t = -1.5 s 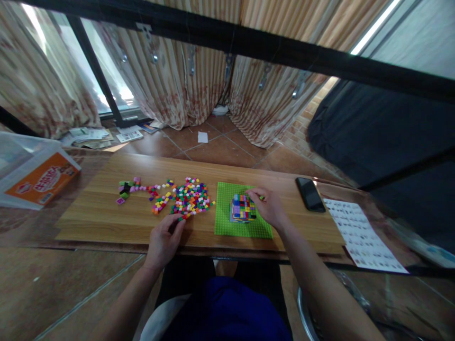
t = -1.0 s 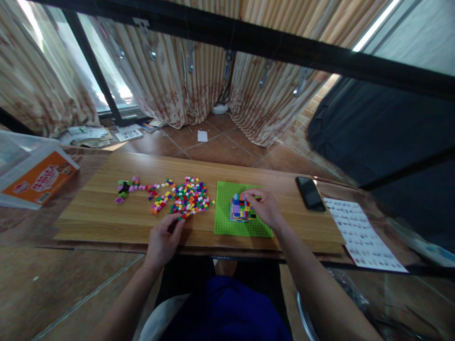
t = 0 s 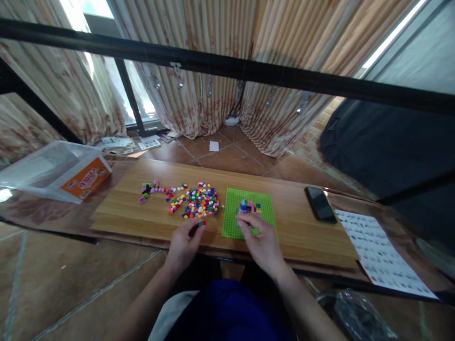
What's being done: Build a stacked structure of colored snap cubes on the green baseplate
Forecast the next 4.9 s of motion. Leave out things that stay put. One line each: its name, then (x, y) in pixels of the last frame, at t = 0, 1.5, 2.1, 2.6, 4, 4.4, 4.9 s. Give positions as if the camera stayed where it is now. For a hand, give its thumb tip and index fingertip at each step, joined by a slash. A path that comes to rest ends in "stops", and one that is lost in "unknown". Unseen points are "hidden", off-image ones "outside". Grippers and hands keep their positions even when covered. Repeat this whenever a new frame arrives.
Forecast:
left hand: (204, 227)/(205, 225) (167, 212)/(167, 204) (164, 202)/(162, 192) (178, 202)/(178, 194) (188, 197)/(184, 187) (185, 196)/(185, 188) (165, 192)/(169, 184)
right hand: (241, 221)/(235, 218) (187, 226)/(181, 224) (188, 224)/(183, 225) (188, 223)/(183, 225) (208, 203)/(209, 194) (203, 196)/(207, 188) (208, 181)/(206, 180)

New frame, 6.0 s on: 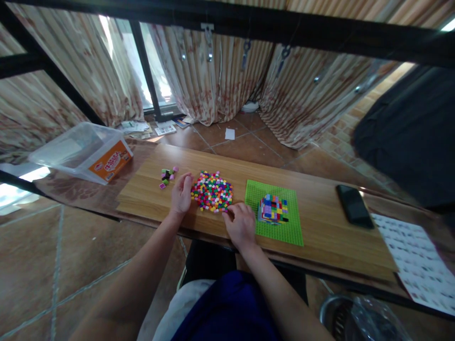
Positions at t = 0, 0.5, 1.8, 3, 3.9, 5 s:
green snap cube: (225, 210) (235, 223) (301, 220) (280, 196) (275, 197) hidden
left hand: (189, 177)/(193, 175) (219, 214)/(218, 204) (269, 234)/(259, 247) (250, 223)/(243, 233) (250, 222)/(243, 233) (269, 219)/(267, 227)
right hand: (225, 212)/(227, 212) (238, 226)/(234, 226) (306, 222)/(299, 221) (281, 196)/(276, 200) (279, 196)/(275, 201) (292, 214)/(287, 214)

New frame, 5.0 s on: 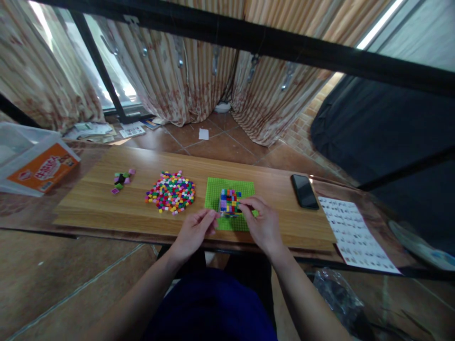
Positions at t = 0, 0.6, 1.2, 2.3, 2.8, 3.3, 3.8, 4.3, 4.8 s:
small dark snap cube: (238, 204) (233, 196) (234, 194) (232, 195) hidden hidden hidden hidden hidden
orange snap cube: hidden hidden hidden hidden hidden (173, 214) (176, 219) (197, 239) (222, 237)
left hand: (218, 213)/(220, 221) (203, 217)/(203, 224) (202, 219)/(204, 225) (201, 220)/(202, 226) (171, 220)/(174, 220) (171, 219)/(173, 218) (176, 222)/(179, 223) (202, 235)/(203, 244) (222, 237)/(217, 247)
right hand: (240, 205)/(236, 206) (235, 195)/(232, 195) (237, 199)/(231, 196) (236, 199)/(229, 199) (236, 209)/(229, 205) (183, 217)/(177, 216) (184, 219)/(183, 221) (203, 240)/(199, 238) (222, 237)/(219, 240)

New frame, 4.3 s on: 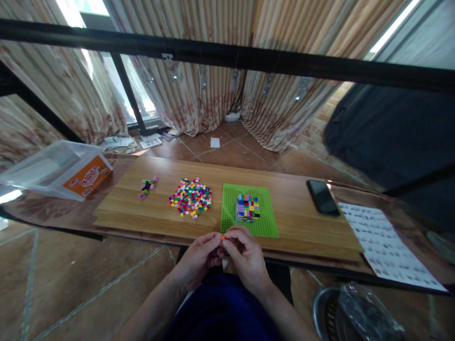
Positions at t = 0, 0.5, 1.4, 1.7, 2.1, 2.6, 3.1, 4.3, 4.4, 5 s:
orange snap cube: (223, 238) (240, 237) (251, 194) stops
pink snap cube: hidden hidden hidden hidden hidden hidden hidden (247, 225) (247, 224) (260, 205)
left hand: (225, 236)/(225, 245) (244, 238)/(239, 248) (220, 217)/(216, 224) (220, 219)/(217, 225) (221, 219)/(217, 225) (221, 220)/(217, 225) (222, 218)/(218, 224) (250, 223)/(248, 220) (251, 222)/(247, 220) (234, 216)/(232, 215)
right hand: (225, 241)/(221, 239) (243, 238)/(241, 241) (254, 194)/(251, 195) (254, 196)/(250, 196) (253, 195)/(250, 197) (252, 196)/(249, 197) (256, 196)/(252, 193) (250, 226)/(246, 227) (249, 226)/(245, 225) (262, 205)/(259, 206)

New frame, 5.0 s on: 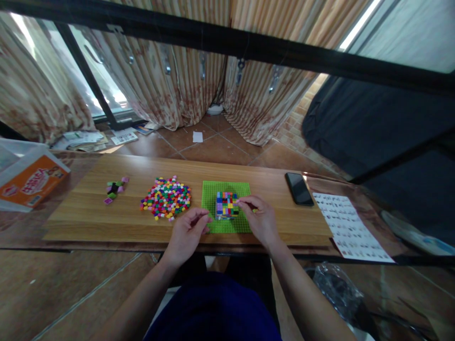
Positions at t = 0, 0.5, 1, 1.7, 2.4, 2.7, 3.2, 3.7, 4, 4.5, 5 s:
pink snap cube: (237, 203) (233, 197) (231, 195) (230, 194) hidden hidden hidden hidden hidden hidden hidden
dark green snap cube: hidden hidden hidden hidden hidden (179, 210) (179, 214) (227, 212) (250, 200) (249, 197) (237, 192)
left hand: (211, 217)/(210, 216) (191, 222)/(192, 220) (191, 223)/(192, 220) (191, 224)/(193, 221) (171, 228)/(170, 226) (168, 231)/(169, 227) (172, 220)/(175, 221) (185, 216)/(186, 218) (188, 213)/(188, 214) stops
right hand: (240, 203)/(237, 204) (233, 198)/(231, 200) (231, 198)/(233, 193) (229, 197)/(229, 194) (196, 225)/(192, 222) (181, 216)/(177, 213) (183, 217)/(179, 218) (229, 214)/(230, 210) (253, 201)/(251, 196) (251, 202)/(251, 196) (240, 194)/(233, 188)

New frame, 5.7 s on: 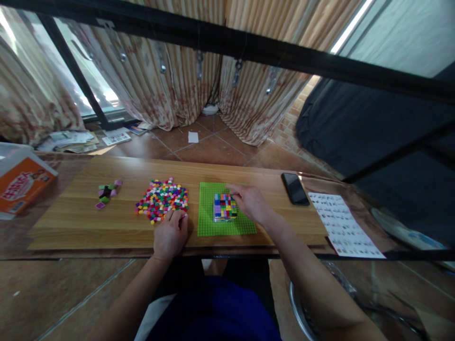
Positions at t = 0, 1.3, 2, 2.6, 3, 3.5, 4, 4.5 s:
white snap cube: hidden hidden (185, 214) (184, 215) (194, 223) (251, 200) (238, 192) (234, 195)
right hand: (233, 195)/(224, 188) (233, 198)/(229, 188) (191, 224)/(186, 220) (187, 216)/(181, 216) (195, 225)/(191, 225) (252, 199)/(251, 198) (239, 193)/(237, 193) (236, 195)/(235, 195)

